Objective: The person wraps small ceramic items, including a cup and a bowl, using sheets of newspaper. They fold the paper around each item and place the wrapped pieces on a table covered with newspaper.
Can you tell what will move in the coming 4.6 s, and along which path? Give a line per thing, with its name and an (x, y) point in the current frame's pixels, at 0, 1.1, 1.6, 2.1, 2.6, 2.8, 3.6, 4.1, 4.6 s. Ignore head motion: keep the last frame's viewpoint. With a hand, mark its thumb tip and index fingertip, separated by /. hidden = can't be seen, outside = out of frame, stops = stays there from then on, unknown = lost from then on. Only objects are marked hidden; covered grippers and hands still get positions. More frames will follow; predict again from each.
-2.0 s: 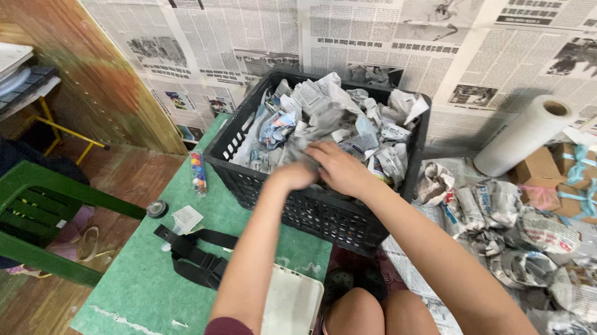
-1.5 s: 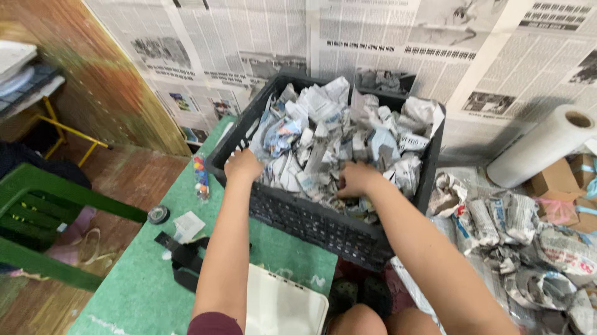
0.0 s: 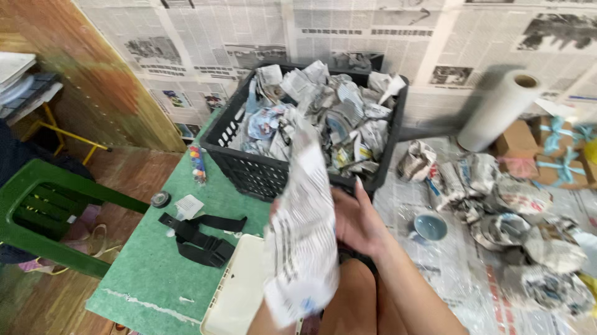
newspaper sheet with blue lettering: (301, 233) (374, 290) (368, 284) (375, 276) stops
large round newspaper-wrapped bundle: (532, 285) (532, 285) (532, 285) (532, 285) (533, 282) (556, 315) outside outside outside
left hand: (256, 185)/(282, 166) (328, 257)/(319, 242) (403, 300)/(401, 274) (408, 307)/(420, 283) (411, 306)/(422, 284) (412, 304)/(416, 285) (414, 306)/(423, 289) (415, 303)/(420, 288) (413, 304)/(419, 287)
right hand: (359, 183)/(313, 188) (436, 306)/(438, 312) (432, 308)/(434, 306) (481, 300)/(522, 311) (488, 274)/(532, 292) (511, 303)/(558, 321) (594, 301)/outside outside (530, 283)/(581, 283)

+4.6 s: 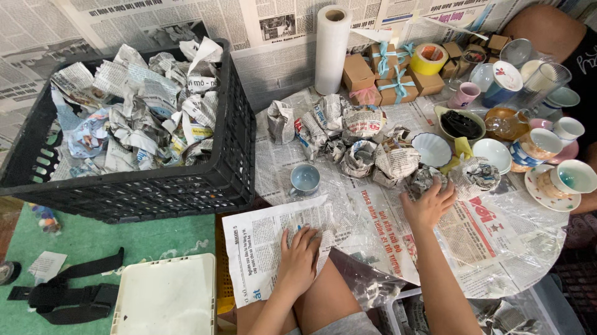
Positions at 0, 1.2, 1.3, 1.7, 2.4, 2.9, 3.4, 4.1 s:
newspaper sheet with blue lettering: (276, 247) (278, 245) (289, 241) (302, 234) (298, 234) (305, 228) stops
domed newspaper-wrapped bundle: (396, 161) (483, 209) (487, 212) (482, 210) (493, 220) stops
small newspaper-wrapped bundle: hidden (390, 170) (390, 170) (390, 170) (392, 173) (448, 217) (452, 213) (452, 213)
open-topped newspaper-wrapped cup: (359, 158) (359, 158) (359, 158) (359, 158) (359, 158) (359, 158) (359, 158) (381, 173)
left hand: (316, 255)/(318, 237) (322, 255)/(322, 236) (336, 253)/(334, 232) (347, 249)/(347, 229) (352, 247)/(348, 232) (352, 237)/(352, 229) (351, 237)/(350, 230) (348, 238)/(345, 232)
right hand: (406, 194)/(435, 179) (461, 215)/(509, 209) (466, 217)/(512, 214) (458, 218)/(510, 213) (382, 190)/(387, 185) (432, 229)/(440, 226) (380, 205)/(404, 187) (362, 184)/(393, 175)

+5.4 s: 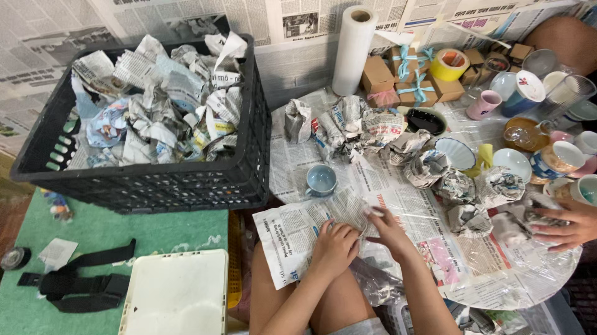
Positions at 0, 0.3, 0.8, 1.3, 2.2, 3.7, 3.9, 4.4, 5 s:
newspaper sheet with blue lettering: (312, 233) (294, 239) (273, 248) (278, 251) (278, 258) (282, 251) (284, 253) (289, 255) (280, 263)
small blue ceramic cup: (321, 181) (321, 181) (324, 177) (302, 198) (272, 253) hidden hidden hidden hidden
left hand: (358, 242)/(356, 235) (336, 262)/(334, 249) (316, 266)/(313, 239) (324, 278)/(322, 248) (229, 263)/(233, 261) (276, 262)/(275, 255) (279, 265)/(277, 259) (283, 261)/(282, 253) (275, 260)/(269, 245)
right hand: (371, 217)/(374, 211) (352, 237)/(355, 221) (332, 194)/(335, 178) (312, 220)/(318, 211) (291, 272)/(293, 251) (308, 203)/(289, 209) (292, 205)/(280, 207) (302, 214)/(295, 214) (286, 248)/(283, 240)

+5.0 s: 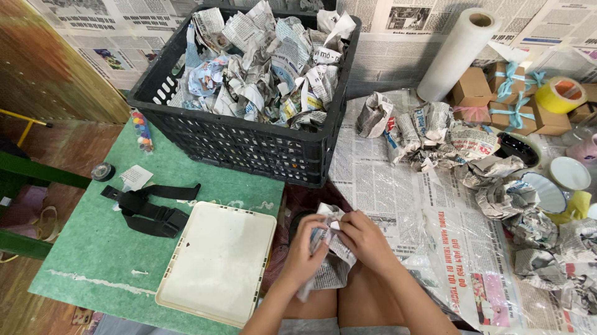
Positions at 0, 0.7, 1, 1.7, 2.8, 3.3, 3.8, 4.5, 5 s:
left hand: (325, 243)/(324, 227) (330, 231)/(336, 215) (328, 231)/(320, 207) (328, 229)/(332, 211) (322, 219)/(330, 216) (334, 223)/(337, 208) (334, 224)/(342, 211) (339, 214)/(342, 207) (340, 215)/(342, 210)
right hand: (338, 234)/(338, 226) (351, 222)/(355, 202) (356, 219)/(351, 212) (347, 238)/(344, 232) (342, 234)/(338, 219) (338, 228)/(343, 214) (340, 236)/(341, 211) (338, 280)/(331, 265) (338, 258)/(348, 250)

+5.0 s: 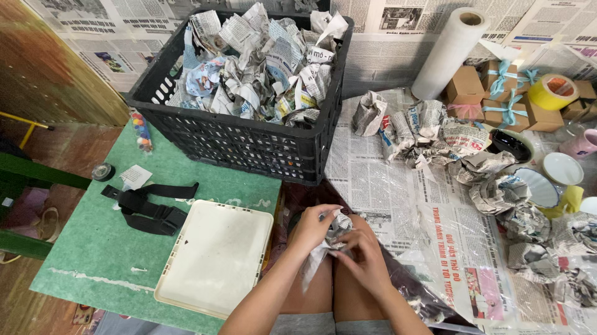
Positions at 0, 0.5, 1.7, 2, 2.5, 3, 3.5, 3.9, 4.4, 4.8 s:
newspaper sheet with blue lettering: (331, 237) (329, 240) (332, 237) (332, 233) (330, 236) (330, 236) (326, 231) (331, 229) (326, 226) (334, 227)
left hand: (336, 212)/(338, 207) (334, 212)/(336, 212) (326, 226)/(337, 211) (327, 224)/(338, 211) (326, 232)/(334, 216) (324, 231)/(332, 215) (327, 224)/(326, 223) (333, 218)/(325, 216) (320, 223)/(320, 215) (333, 241)/(329, 233)
right hand: (334, 253)/(343, 245) (316, 276)/(310, 258) (346, 282)/(345, 248) (340, 258)/(338, 251) (332, 260)/(332, 250) (335, 259)/(336, 240) (337, 246)/(335, 238) (339, 255)/(339, 224) (333, 250)/(333, 239) (339, 244)/(339, 240)

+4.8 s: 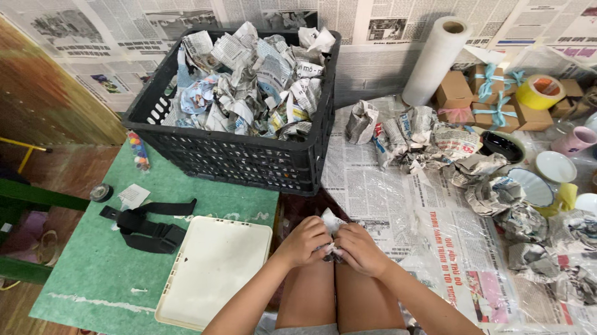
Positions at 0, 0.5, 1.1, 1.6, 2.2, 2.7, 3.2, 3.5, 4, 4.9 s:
newspaper sheet with blue lettering: (331, 235) (329, 240) (336, 229) (336, 243) (340, 244) (335, 245) (342, 249) (353, 248) (367, 244) (359, 256)
left hand: (331, 250)/(327, 241) (326, 225)/(323, 226) (301, 244)/(301, 233) (302, 226)/(325, 215) (307, 224)/(326, 227) (307, 226)/(319, 223) (319, 232)/(323, 240) (331, 230)/(334, 238) (349, 218)/(356, 230) (353, 241)/(356, 225)
right hand: (337, 252)/(337, 248) (333, 230)/(338, 234) (364, 215)/(345, 209) (364, 233)/(352, 227) (368, 228)/(355, 221) (361, 234)/(349, 219) (363, 227)/(345, 234) (374, 223)/(357, 235) (390, 219)/(371, 227) (354, 280)/(363, 269)

